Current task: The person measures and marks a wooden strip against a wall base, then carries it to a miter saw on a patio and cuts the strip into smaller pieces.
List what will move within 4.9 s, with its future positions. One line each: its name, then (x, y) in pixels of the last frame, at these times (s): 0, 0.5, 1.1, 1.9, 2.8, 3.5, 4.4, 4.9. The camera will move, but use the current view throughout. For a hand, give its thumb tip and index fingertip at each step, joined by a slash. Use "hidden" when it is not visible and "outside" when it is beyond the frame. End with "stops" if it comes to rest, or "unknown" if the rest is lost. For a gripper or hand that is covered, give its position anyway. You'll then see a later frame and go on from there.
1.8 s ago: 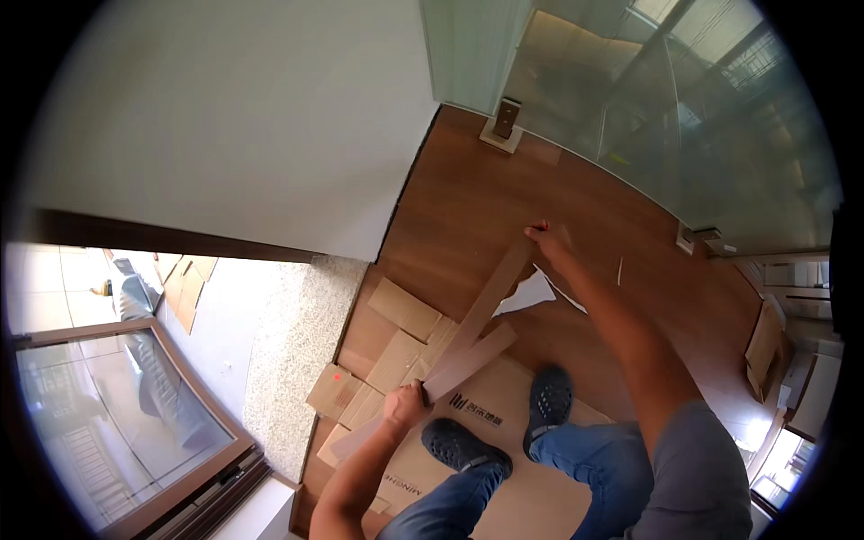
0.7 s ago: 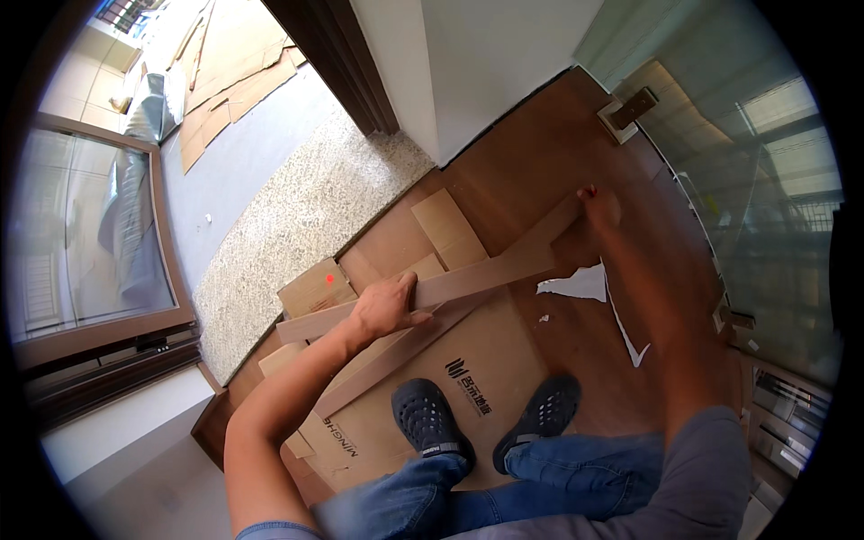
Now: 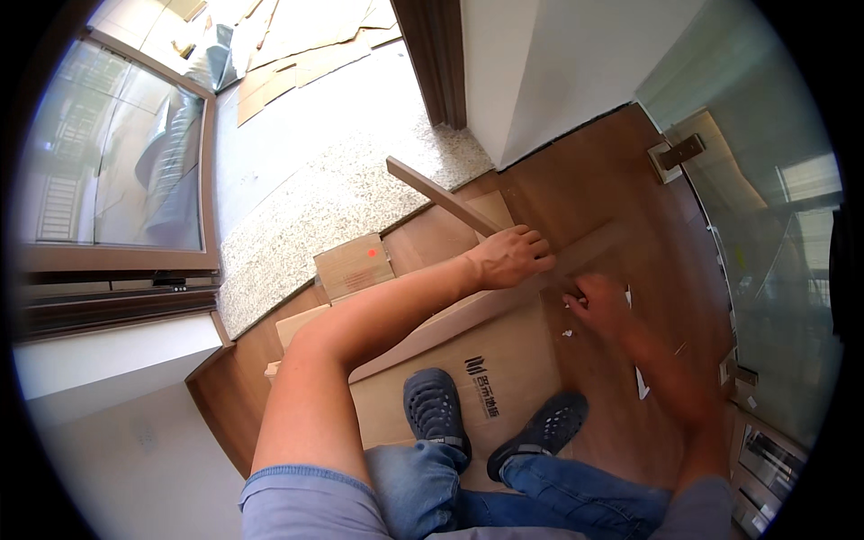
shorter wooden strip: (486, 229) (532, 228) (534, 226) (535, 210) (536, 213) (537, 213) (534, 219) (535, 221)
left hand: (532, 273)/(543, 262) (495, 187)/(496, 161) (467, 166)/(475, 134) stops

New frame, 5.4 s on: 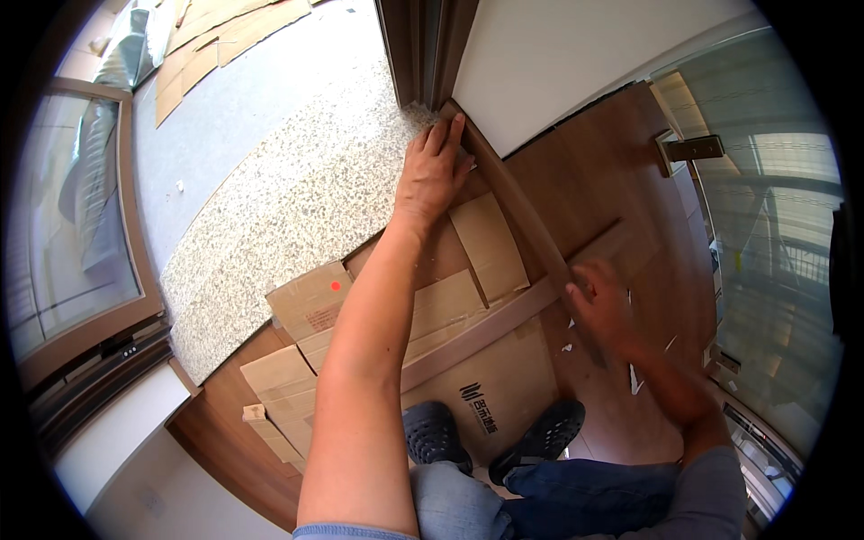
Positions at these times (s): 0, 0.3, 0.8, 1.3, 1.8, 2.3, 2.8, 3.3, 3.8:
shorter wooden strip: (536, 234) (537, 234) (514, 210) (516, 210) (510, 207) (508, 203) (506, 204) (507, 204) (548, 249)
red pencil: hidden (569, 224) (538, 190) (549, 208) (538, 185) (534, 180) (534, 183) (535, 182) (518, 213)
left hand: (463, 157)/(463, 115) (469, 159)/(461, 115) (468, 159)/(461, 113) (467, 158)/(459, 114) (468, 160)/(460, 115) (468, 160)/(460, 115) (467, 161)/(459, 115) (468, 160)/(460, 115) (444, 154)/(463, 115)
right hand: (574, 284)/(578, 273) (588, 190)/(555, 199) (528, 172)/(521, 175) (558, 184)/(543, 177) (520, 167)/(515, 169) (518, 164)/(516, 168) (517, 165)/(515, 171) (519, 164)/(516, 170) (498, 189)/(502, 180)

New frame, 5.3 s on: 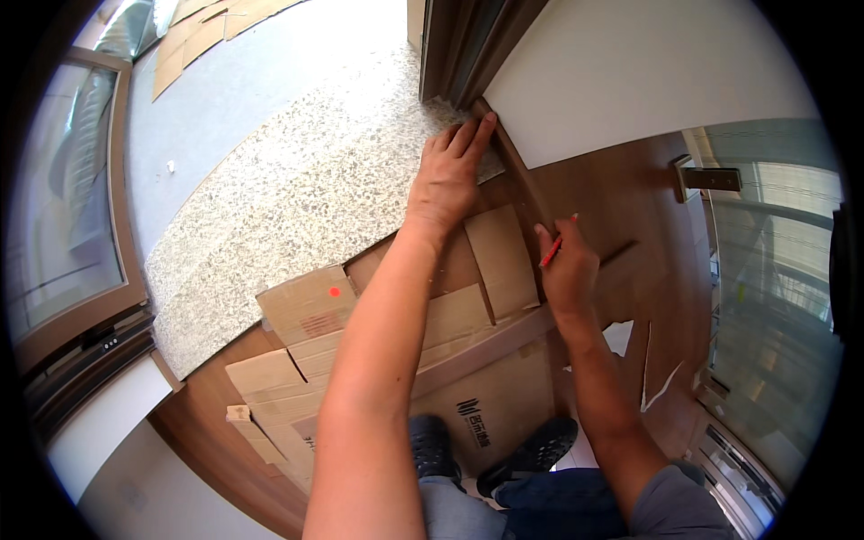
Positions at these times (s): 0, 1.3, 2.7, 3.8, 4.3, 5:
shorter wooden strip: (548, 227) (556, 244) (555, 248) (547, 232) (558, 246) (527, 338)
red pencil: (555, 247) (502, 216) (503, 215) (566, 263) (559, 308) (548, 359)
left hand: (464, 160)/(493, 115) (489, 174)/(494, 112) (472, 157)/(496, 112) (469, 158)/(497, 112) (459, 157)/(491, 111) (403, 247)/(421, 216)
right hand: (540, 228)/(555, 229) (496, 200)/(505, 188) (499, 198)/(510, 187) (554, 232)/(555, 219) (552, 253)/(568, 241) (531, 357)/(541, 336)

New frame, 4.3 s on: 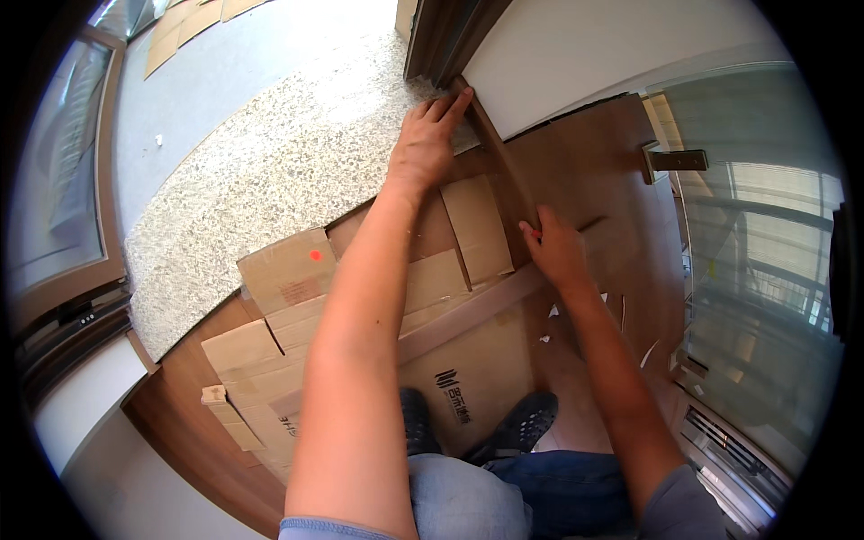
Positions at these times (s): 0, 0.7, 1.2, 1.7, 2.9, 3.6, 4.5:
shorter wooden strip: (531, 216) (503, 305) (487, 313) (409, 294) (333, 237) (348, 220) (348, 231)
red pencil: (533, 272) (525, 326) (504, 335) (435, 338) (362, 223) (364, 210) (443, 126)
flattened printed cardboard box: (416, 371) (416, 371) (377, 386) (362, 390) (367, 380) (388, 370) (388, 370)
left hand: (437, 132)/(469, 91) (382, 214)/(401, 182) (320, 257)/(312, 240) (331, 333)/(325, 302) (296, 329)/(292, 322) (321, 236)/(324, 230) (336, 236)/(335, 235)
right hand: (525, 225)/(539, 214) (508, 323)/(516, 304) (487, 336)/(498, 318) (412, 331)/(430, 311) (344, 222)/(343, 247) (347, 205)/(354, 237) (423, 127)/(447, 141)

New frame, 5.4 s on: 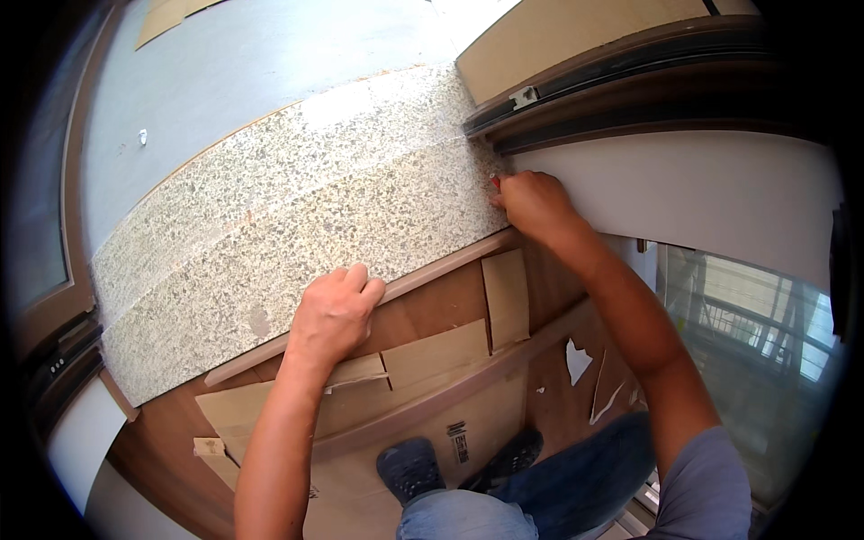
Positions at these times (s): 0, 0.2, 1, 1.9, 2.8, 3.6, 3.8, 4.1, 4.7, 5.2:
shorter wooden strip: (383, 294) (380, 290) (369, 274) (390, 367) (405, 378) stops
longer wooden strip: (459, 389) (459, 389) (459, 389) (494, 381) (541, 362) (536, 203) (525, 198) (525, 196) (525, 192) (535, 193)
red pencil: (497, 184) (495, 188) (505, 390) (455, 403) (535, 412) (556, 386) stops
small wooden offcut: hidden hidden hidden (628, 317) (628, 317) (585, 281) (606, 251) (619, 191) (617, 161) (620, 164)
right hand: (499, 195)/(510, 201) (500, 195)/(509, 203) (513, 393)/(516, 386) (465, 397)/(468, 383) (546, 406)/(552, 394) (588, 286)/(592, 284) (614, 252)/(610, 254) (636, 196)/(632, 195) (632, 170)/(632, 164) (634, 171)/(636, 165)

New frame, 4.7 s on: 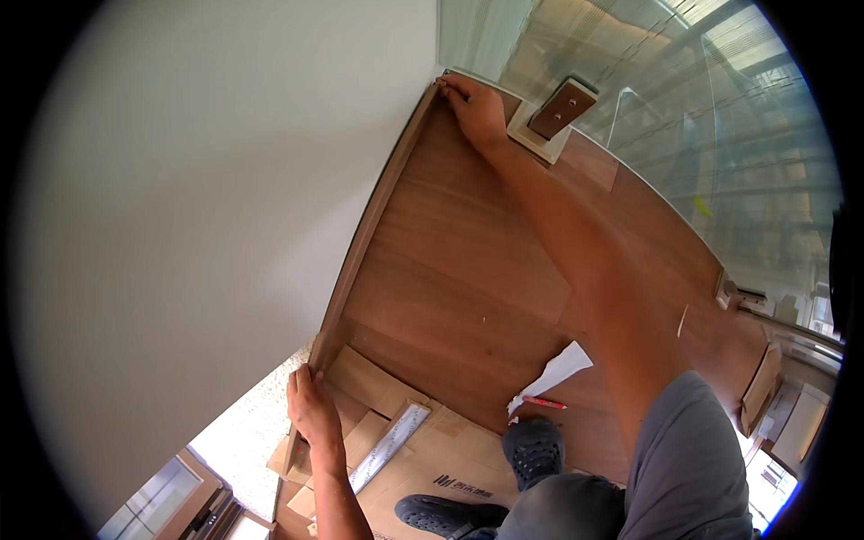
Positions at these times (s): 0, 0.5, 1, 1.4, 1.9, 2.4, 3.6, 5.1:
longer wooden strip: (355, 256) (356, 254) (349, 286) (342, 310) (344, 311) (347, 306) (360, 251) (352, 226)
left hand: (317, 375)/(309, 368) (324, 357)/(315, 347) (329, 349)/(316, 339) (313, 409)/(304, 406) (318, 394)/(313, 388) (324, 380)/(317, 374) (315, 396)/(307, 390) (312, 395)/(304, 393)
right hand: (445, 88)/(441, 80) (457, 80)/(457, 69) (465, 65)/(481, 65) (461, 62)/(479, 63) (474, 62)/(489, 64) (481, 60)/(493, 58) (454, 71)/(457, 56) (448, 75)/(444, 71)

